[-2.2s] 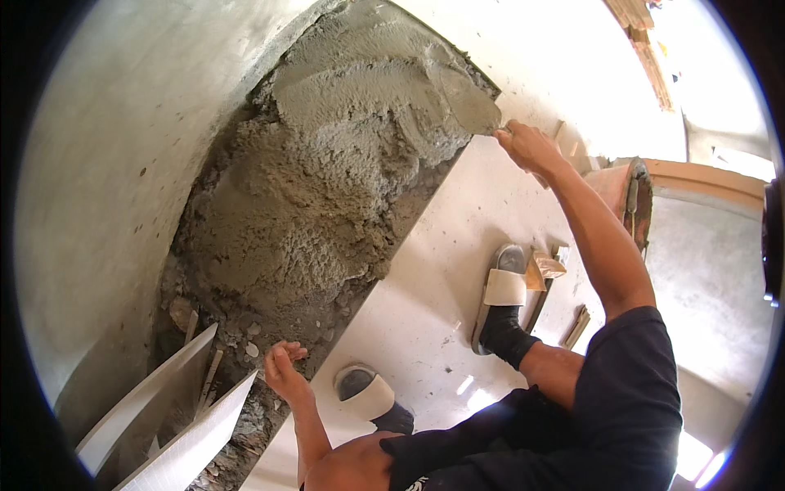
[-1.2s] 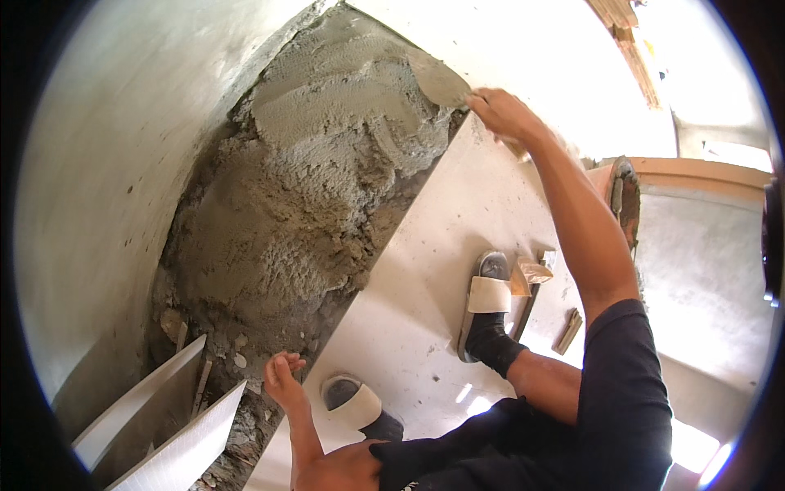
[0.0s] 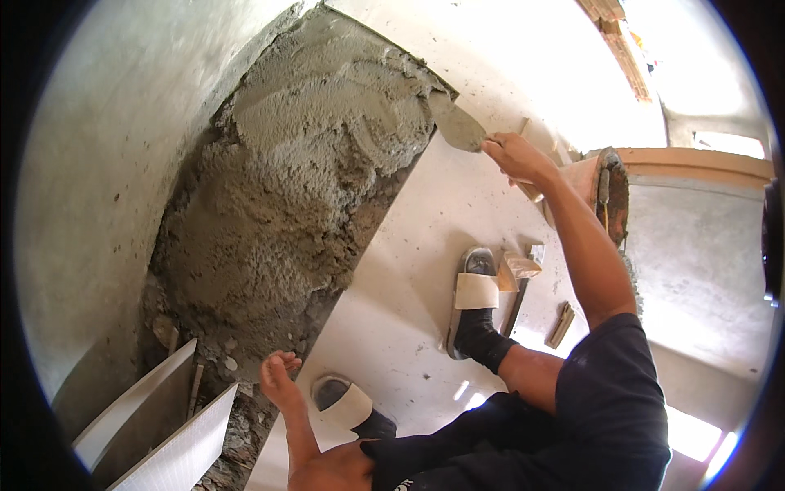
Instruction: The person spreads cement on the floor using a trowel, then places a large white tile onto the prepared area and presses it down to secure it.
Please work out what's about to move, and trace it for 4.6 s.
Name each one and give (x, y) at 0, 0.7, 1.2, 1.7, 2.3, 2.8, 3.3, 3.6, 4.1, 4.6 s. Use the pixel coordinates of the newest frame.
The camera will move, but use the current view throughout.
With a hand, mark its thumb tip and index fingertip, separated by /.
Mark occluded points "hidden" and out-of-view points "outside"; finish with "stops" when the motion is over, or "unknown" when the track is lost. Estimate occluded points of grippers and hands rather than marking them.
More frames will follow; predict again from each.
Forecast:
wooden-handled trowel: (473, 136) (429, 126) (444, 145) (478, 110) (462, 92) (458, 89) (426, 66) (460, 118) (425, 150) (438, 112)
right hand: (484, 145)/(490, 154) (419, 133)/(423, 143) (449, 143)/(439, 155) (471, 137)/(480, 142) (464, 123)/(474, 119) (464, 117)/(473, 117) (435, 92)/(442, 85) (474, 161)/(482, 153) (430, 193)/(440, 186) (432, 150)/(444, 149)

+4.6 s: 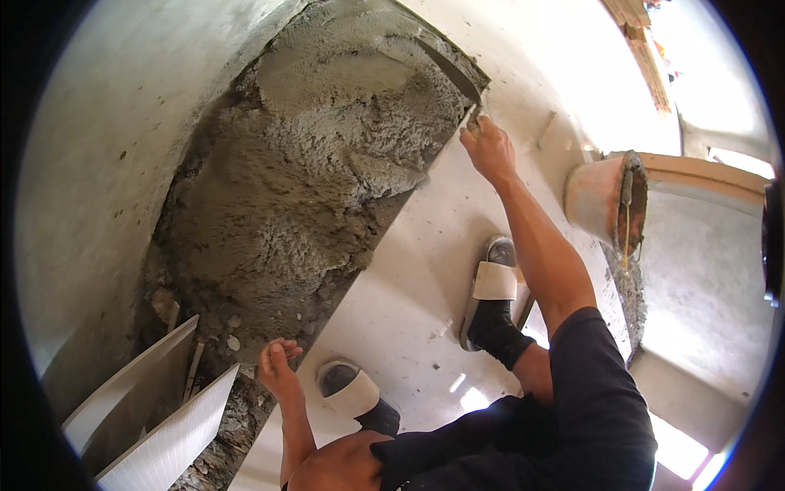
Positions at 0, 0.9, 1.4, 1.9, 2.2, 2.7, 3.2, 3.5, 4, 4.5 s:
wooden-handled trowel: (470, 96) (306, 132) (276, 181) (341, 103) (322, 266) (410, 127) (348, 265) (350, 256) (346, 253) (341, 297)
left hand: (273, 344)/(279, 338) (271, 351)/(281, 345) (258, 377)/(269, 369) (253, 380)/(264, 370) (246, 373)/(256, 362) (239, 371)/(247, 359) (238, 364)/(247, 352) (234, 375)/(243, 363) (237, 385)/(246, 373) (234, 371)/(241, 360)
right hand: (461, 133)/(472, 133) (345, 178)/(346, 164) (325, 214)/(324, 204) (372, 146)/(376, 135) (357, 302)/(357, 289) (411, 178)/(420, 160) (393, 283)/(389, 267) (394, 263)/(387, 247) (379, 247)/(372, 233) (374, 333)/(377, 310)

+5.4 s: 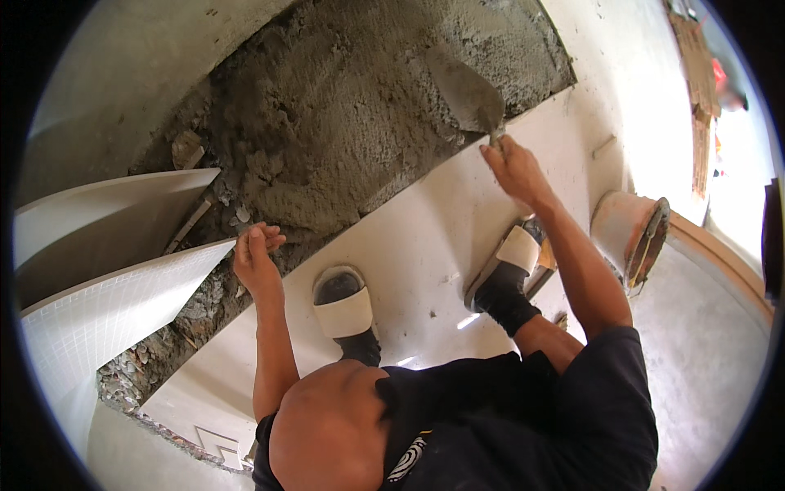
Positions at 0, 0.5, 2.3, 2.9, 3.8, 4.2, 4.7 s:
wooden-handled trowel: (483, 115) (513, 110) (431, 153) (525, 24) (412, 76) (547, 87) (551, 93)
left hand: (252, 229)/(264, 224) (258, 226)/(268, 222) (258, 222)/(269, 221) (246, 241)/(256, 236) (210, 326)/(215, 317) (237, 324)/(234, 322) (287, 251)/(278, 245)
right hand: (482, 148)/(492, 146) (508, 129)/(510, 143) (431, 170)/(429, 187) (520, 56)/(535, 56) (414, 90)/(416, 101) (546, 100)/(537, 110) (566, 109)/(560, 118)

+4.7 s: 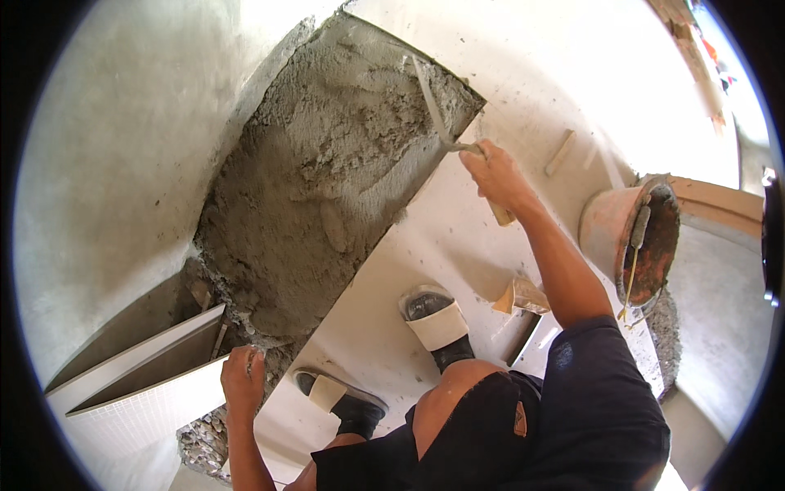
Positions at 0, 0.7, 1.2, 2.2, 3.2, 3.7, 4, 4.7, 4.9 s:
wooden-handled trowel: (449, 140) (406, 90) (369, 141) (404, 58) (391, 226) (394, 113) (401, 42) (389, 60) (418, 72)
left hand: (259, 359)/(255, 356) (265, 398)/(261, 398) (267, 408)/(267, 407) (291, 436)/(290, 436) (280, 425)/(280, 424) (277, 418)/(277, 418) stops
right hand: (468, 151)/(476, 159) (403, 130)/(416, 121) (370, 165)/(381, 155) (393, 87)/(410, 79) (402, 246)/(416, 247) (405, 142)/(420, 148) (405, 67)/(426, 66) (401, 61)/(425, 77) (422, 76)/(451, 92)

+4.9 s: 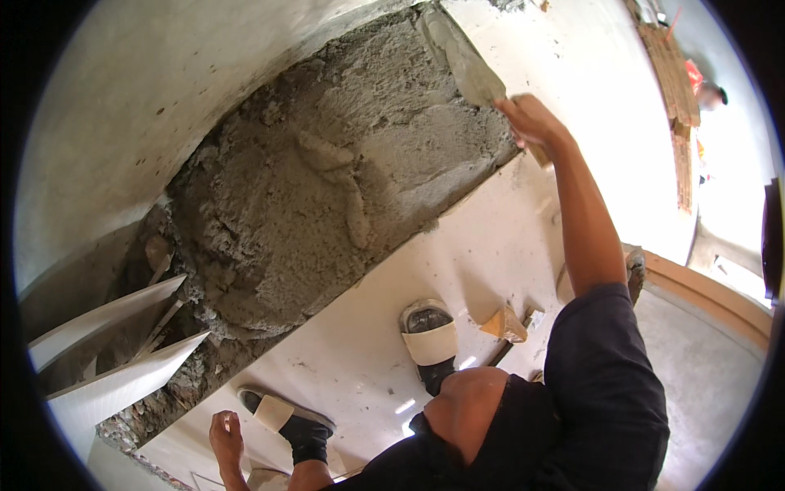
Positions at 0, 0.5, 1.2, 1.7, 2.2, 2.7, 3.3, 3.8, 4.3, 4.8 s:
wooden-handled trowel: (492, 96) (517, 117) (524, 187) (532, 195) (516, 151) (507, 162) (448, 201) (524, 122) (505, 139) (447, 198)
left hand: (233, 418)/(231, 417) (238, 419)/(236, 419) (239, 413)/(237, 414) (235, 407)/(232, 406) (230, 404)/(228, 403) (232, 404)/(229, 402) (235, 403)/(232, 400) (235, 405)/(233, 403) (236, 403)/(234, 402) (216, 401)/(213, 397)
right hand: (495, 102)/(512, 126) (525, 123)/(534, 146) (538, 208)/(548, 210) (542, 204)/(545, 223) (501, 176)/(511, 178) (485, 191)/(498, 189) (444, 238)/(455, 231) (506, 156)/(512, 151) (494, 168)/(503, 165) (431, 240)/(443, 238)

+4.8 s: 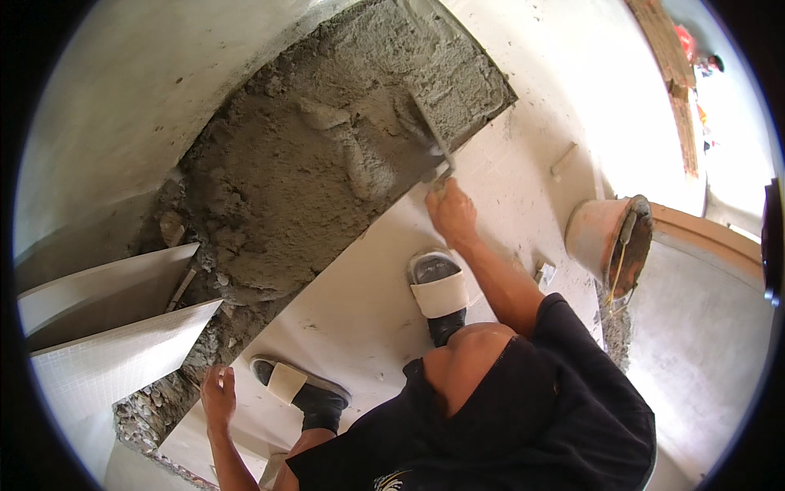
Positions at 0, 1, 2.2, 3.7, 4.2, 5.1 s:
wooden-handled trowel: (443, 152) (375, 126) (244, 183) (297, 209) (252, 209) (263, 267)
left hand: (228, 371)/(225, 369) (249, 364)/(248, 361) (250, 338)/(254, 334) (241, 334)/(246, 330) (242, 344)/(246, 340) (266, 334)/(283, 311)
right hand: (431, 193)/(444, 191) (379, 168)/(393, 158) (269, 221)/(278, 205) (320, 240)/(331, 225) (256, 216)/(272, 207) (284, 303)/(275, 257)

